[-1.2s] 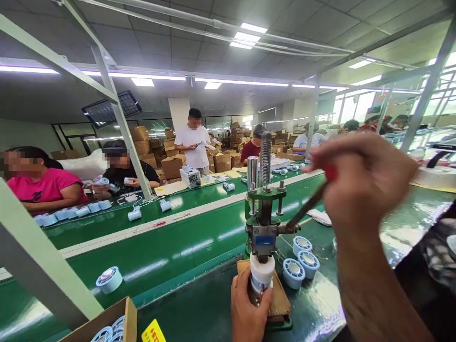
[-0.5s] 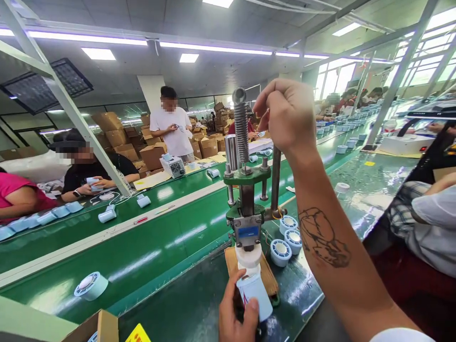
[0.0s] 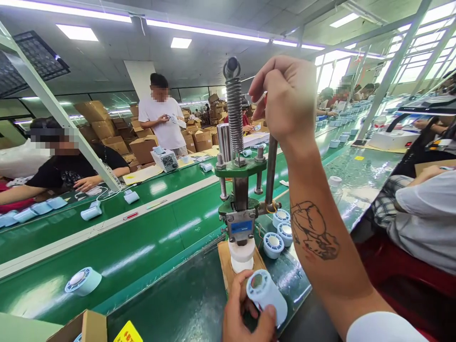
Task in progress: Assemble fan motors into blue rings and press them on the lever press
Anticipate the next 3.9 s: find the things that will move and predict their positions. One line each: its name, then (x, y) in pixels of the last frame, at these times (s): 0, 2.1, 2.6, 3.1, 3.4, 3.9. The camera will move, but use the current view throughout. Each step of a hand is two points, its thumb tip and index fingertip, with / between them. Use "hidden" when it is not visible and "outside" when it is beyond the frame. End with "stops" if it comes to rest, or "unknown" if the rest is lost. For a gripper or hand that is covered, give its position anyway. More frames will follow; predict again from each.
light blue fan motor housing: (83, 281) (113, 267) (177, 279) (186, 325) (182, 331) (183, 331)
light blue slotted plastic ring: hidden hidden hidden outside (175, 329) (176, 327)
right hand: (262, 81)/(252, 96) (100, 283)/(103, 266) (164, 302)/(168, 272) outside/(178, 300) outside/(179, 306) outside/(177, 308)

